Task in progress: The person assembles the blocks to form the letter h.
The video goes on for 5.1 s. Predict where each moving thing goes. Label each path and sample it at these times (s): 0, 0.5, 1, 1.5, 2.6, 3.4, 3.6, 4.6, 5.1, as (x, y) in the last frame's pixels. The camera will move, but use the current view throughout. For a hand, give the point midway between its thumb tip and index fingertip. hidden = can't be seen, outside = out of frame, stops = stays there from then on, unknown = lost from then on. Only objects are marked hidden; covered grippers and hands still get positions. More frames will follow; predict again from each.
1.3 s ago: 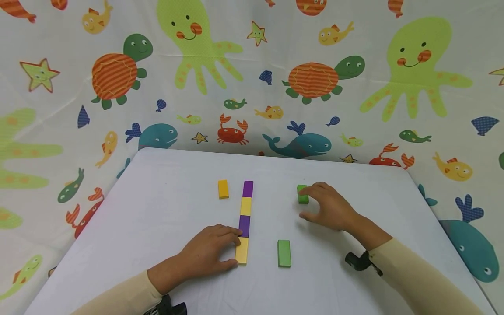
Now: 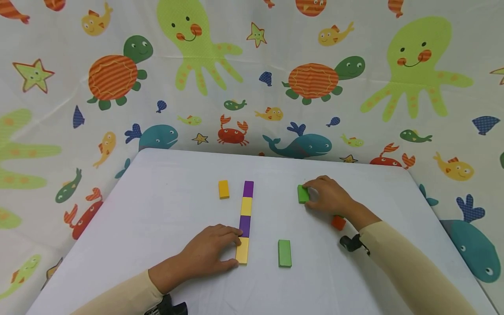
green rectangular block: (303, 194) (301, 195) (297, 202) (292, 209) (285, 224) (284, 229) stops
right hand: (301, 196) (299, 198) (294, 205) (290, 213) (282, 227) (281, 232) (281, 233) (265, 201) (256, 191)

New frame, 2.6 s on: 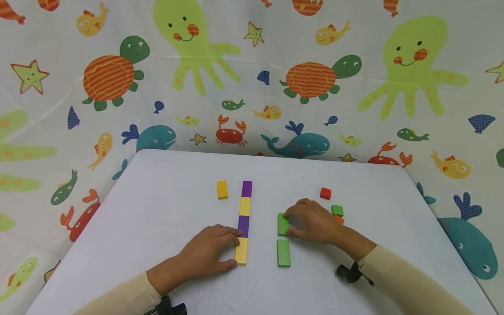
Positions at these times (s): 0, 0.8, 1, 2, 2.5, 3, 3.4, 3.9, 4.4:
right hand: (281, 227) (280, 232) (280, 233) (263, 201) (254, 191) (244, 188) (235, 189) (226, 191) (221, 191)

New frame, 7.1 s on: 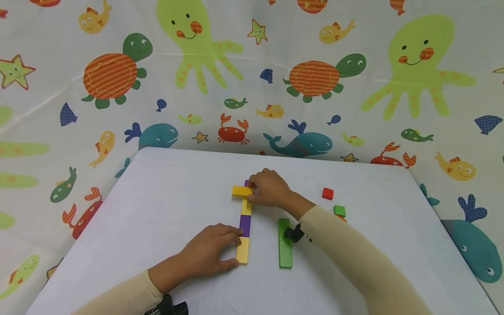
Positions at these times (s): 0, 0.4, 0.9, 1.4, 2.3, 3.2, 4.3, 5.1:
golden yellow rectangular block: (242, 192) (251, 198) (261, 203) (263, 206) stops
right hand: (245, 194) (254, 200) (263, 206) (266, 210) (264, 210) (270, 208) (307, 205) (330, 209)

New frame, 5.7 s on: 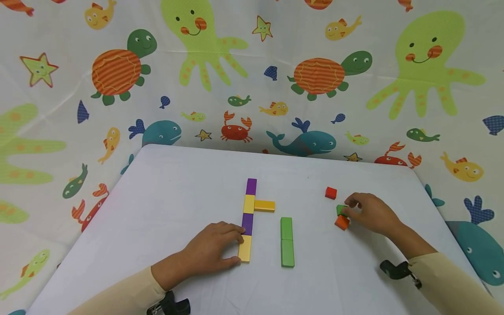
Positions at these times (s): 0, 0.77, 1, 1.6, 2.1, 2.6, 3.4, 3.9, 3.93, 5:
small green cube: (342, 210) (340, 209) (338, 208) (325, 204) (312, 202) (299, 203) (286, 204) (281, 205) stops
right hand: (340, 211) (337, 213) (336, 212) (324, 207) (309, 203) (296, 203) (282, 205) (277, 206) (277, 206) (291, 202)

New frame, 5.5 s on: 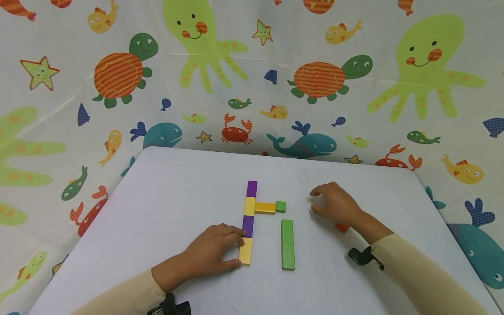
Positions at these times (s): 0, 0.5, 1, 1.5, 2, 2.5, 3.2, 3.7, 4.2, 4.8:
small red cube: (331, 194) (331, 194) (331, 194) (331, 194) (330, 194) (330, 196) (320, 200) (308, 201) (298, 203) (292, 204)
right hand: (308, 203) (320, 203) (328, 200) (327, 198) (326, 197) (328, 199) (317, 203) (305, 203) (295, 206) (288, 208)

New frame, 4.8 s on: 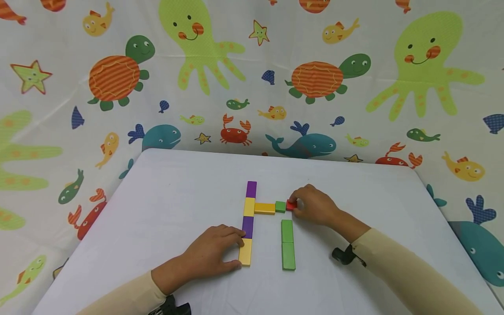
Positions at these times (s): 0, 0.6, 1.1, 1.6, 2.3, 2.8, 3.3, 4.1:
small orange cube: (343, 224) (343, 224) (343, 224) (343, 224) (343, 224) (343, 224) (341, 222) (310, 214)
right hand: (288, 209) (290, 209) (310, 212) (323, 220) (336, 228) (337, 228) (338, 227) (308, 220)

